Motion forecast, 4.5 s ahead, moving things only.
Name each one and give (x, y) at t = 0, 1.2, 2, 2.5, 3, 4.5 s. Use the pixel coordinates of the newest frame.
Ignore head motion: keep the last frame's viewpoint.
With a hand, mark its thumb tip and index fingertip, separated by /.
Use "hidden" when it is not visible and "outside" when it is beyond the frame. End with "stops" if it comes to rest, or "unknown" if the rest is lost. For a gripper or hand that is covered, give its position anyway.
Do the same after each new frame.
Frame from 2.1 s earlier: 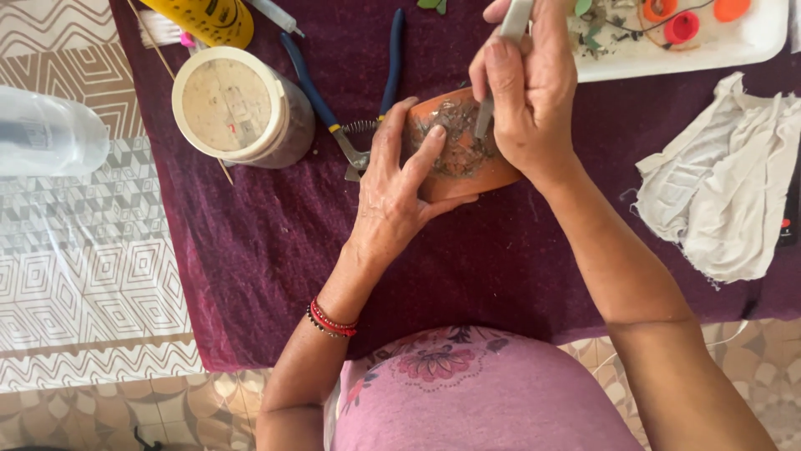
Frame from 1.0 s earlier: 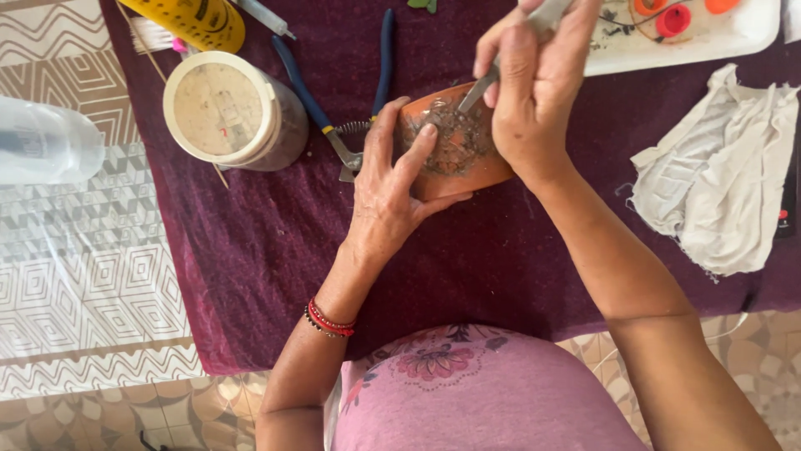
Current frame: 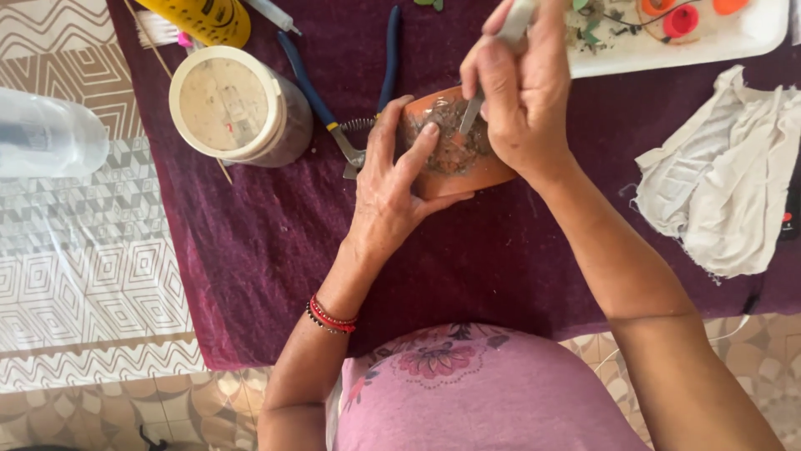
metal tweezers: (494, 60) (506, 57) (517, 55) (517, 51) (519, 54) (505, 66)
right hand: (498, 34)/(506, 3) (512, 27)/outside (520, 21)/outside (518, 19)/outside (517, 24)/outside (508, 36)/(512, 42)

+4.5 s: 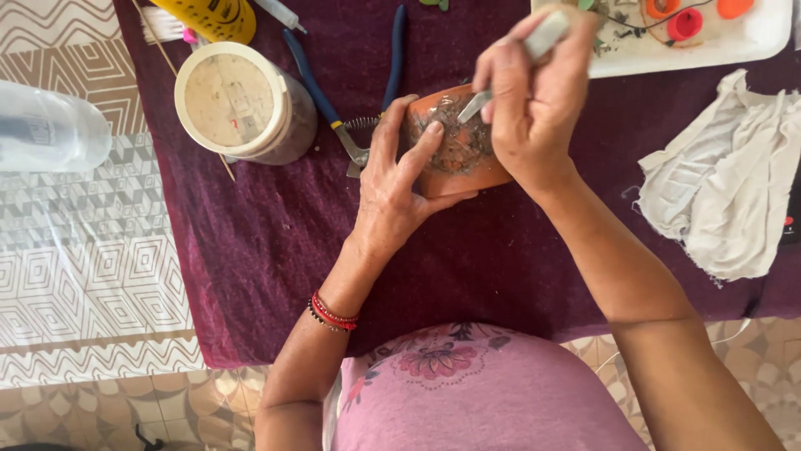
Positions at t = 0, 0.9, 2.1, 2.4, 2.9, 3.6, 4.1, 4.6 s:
terracotta pot with dried plant decoration: (459, 139) (461, 139) (462, 140) (458, 138) (461, 140) (461, 139) (472, 139) (480, 136)
metal tweezers: (513, 65) (505, 65) (542, 53) (505, 67) (533, 57) (513, 60) (558, 45) (562, 42)
left hand: (474, 188)/(435, 128) (476, 188)/(439, 128) (475, 188)/(438, 128) (473, 189)/(434, 127) (474, 189)/(438, 128) (475, 190)/(438, 127) (473, 122)/(470, 113) (477, 115)/(483, 101)
right hand: (517, 35)/(520, 41) (503, 36)/(511, 40) (543, 23)/(557, 1) (511, 37)/(515, 39) (535, 23)/(546, 6) (518, 25)/(529, 8) (574, 9)/outside (578, 8)/outside

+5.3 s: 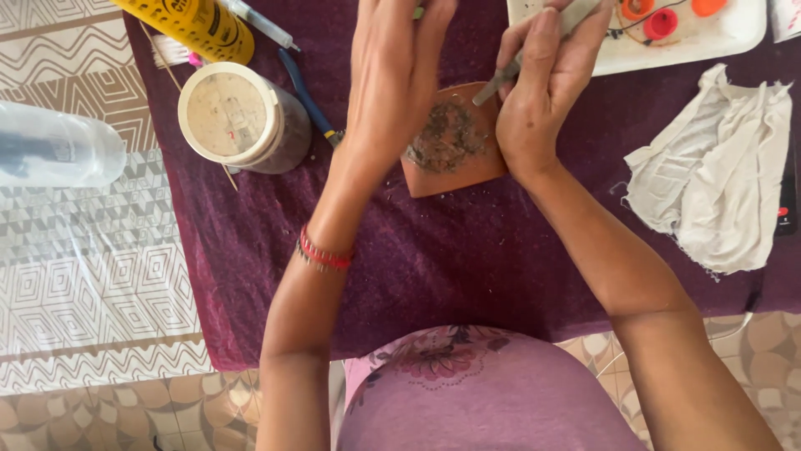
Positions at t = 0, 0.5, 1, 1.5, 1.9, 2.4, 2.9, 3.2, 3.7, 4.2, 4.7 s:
metal tweezers: (537, 50) (552, 65) (538, 49) (534, 55) (534, 51) (533, 52) (528, 54) (522, 54) (510, 62) (486, 73) (472, 85)
left hand: (441, 1)/(432, 26) outside/(461, 19) (447, 96)/(433, 87) (462, 101)/(442, 99) (459, 93)/(450, 93) (429, 90)/(442, 75) (418, 139)/(439, 107) (410, 141)/(433, 116) (414, 144)/(426, 129) (414, 146)/(426, 132) (409, 157)/(432, 140)
right hand: (550, 17)/outside (568, 32)/(555, 29) (557, 16)/outside (548, 18)/outside (547, 16)/outside (544, 17)/(552, 3) (540, 17)/(544, 14) (531, 19)/outside (510, 26)/outside (473, 45)/(492, 37) (463, 55)/(477, 37)

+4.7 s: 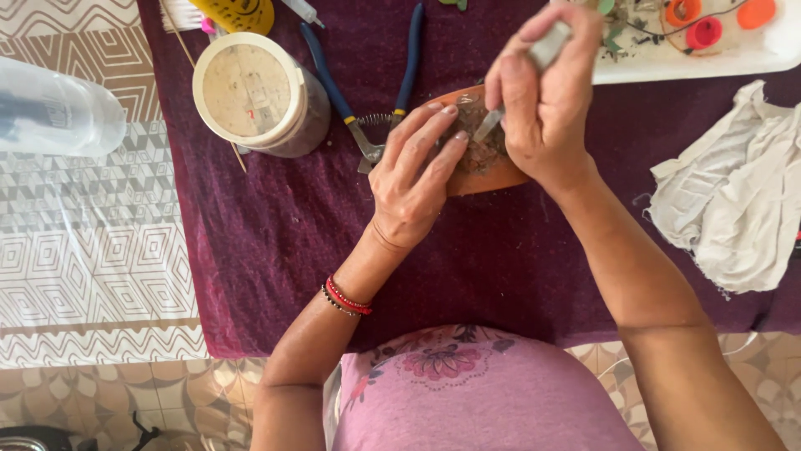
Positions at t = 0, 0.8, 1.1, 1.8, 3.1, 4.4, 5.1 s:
metal tweezers: (521, 80) (553, 66) (562, 72) (568, 67) (572, 81) (541, 91) (548, 93)
left hand: (440, 152)/(465, 136) (500, 191)/(471, 146) (500, 192)/(471, 145) (498, 189)/(469, 145) stops
right hand: (515, 47)/(534, 28) (552, 34)/(569, 25) (569, 37)/(583, 17) (571, 32)/(584, 24) (583, 45)/(592, 42) (539, 64)/(542, 56) (547, 58)/(552, 52)

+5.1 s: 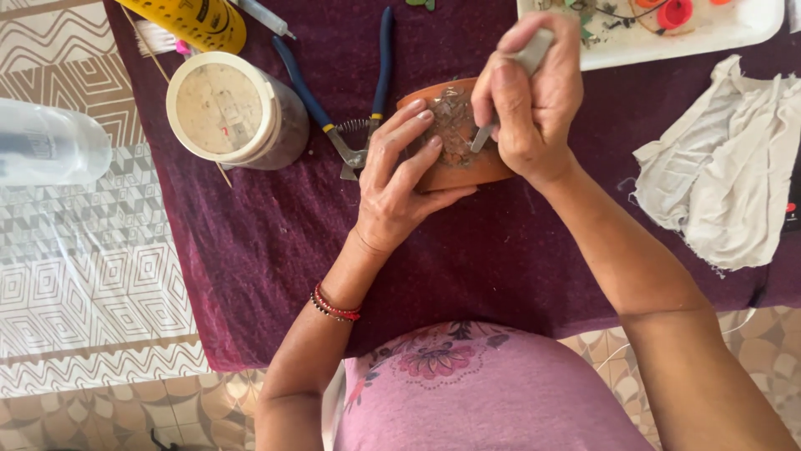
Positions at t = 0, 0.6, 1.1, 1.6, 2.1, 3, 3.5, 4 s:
metal tweezers: (511, 90) (513, 79) (537, 56) (532, 59) (527, 62) (496, 74) (483, 126) (473, 133)
left hand: (473, 189)/(438, 147) (476, 191)/(438, 146) (460, 118)/(462, 132) (462, 127)/(455, 126) (449, 127)/(444, 132) (435, 125)/(433, 136) (441, 124)/(438, 132) (442, 125)/(443, 127)
right hand: (505, 56)/(511, 49) (511, 41)/(528, 44) (551, 15)/(560, 19) (544, 17)/(553, 20) (539, 19)/(547, 24) (496, 33)/(508, 28) (451, 139)/(445, 121) (459, 116)/(456, 114)

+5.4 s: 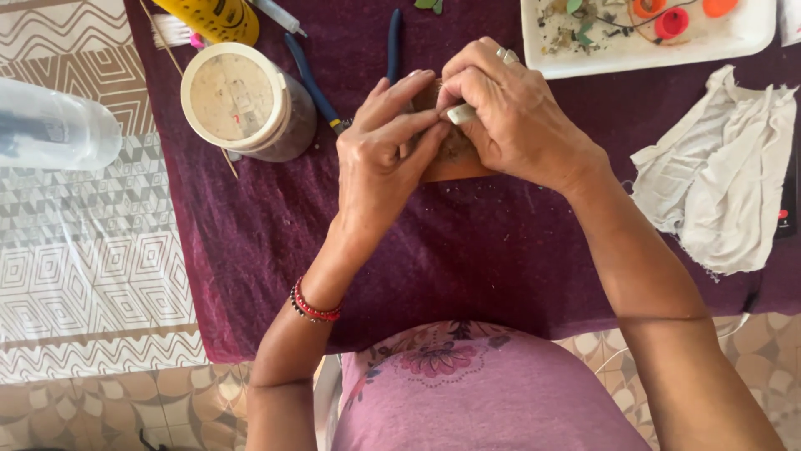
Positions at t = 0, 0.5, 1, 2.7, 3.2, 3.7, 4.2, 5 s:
terracotta pot with dried plant decoration: (454, 128) (456, 128) (457, 129) (472, 128) (462, 129) (458, 133) (458, 130) (451, 131)
metal tweezers: (458, 114) (485, 92) (496, 107) (513, 142) (528, 126) (526, 123) (613, 46) (533, 123)
left hand: (443, 121)/(445, 111) (448, 119)/(441, 118) (437, 116)/(435, 121) outside (452, 114)/(434, 95) (452, 103)/(437, 86) (425, 89)/(434, 77) (489, 176)/(394, 101)
right hand: (446, 100)/(450, 102) (448, 89)/(453, 90) (453, 116)/(434, 95) (475, 172)/(479, 170) (485, 165)/(485, 159) (478, 166)/(485, 156) outside/(542, 39) (544, 101)/(562, 115)

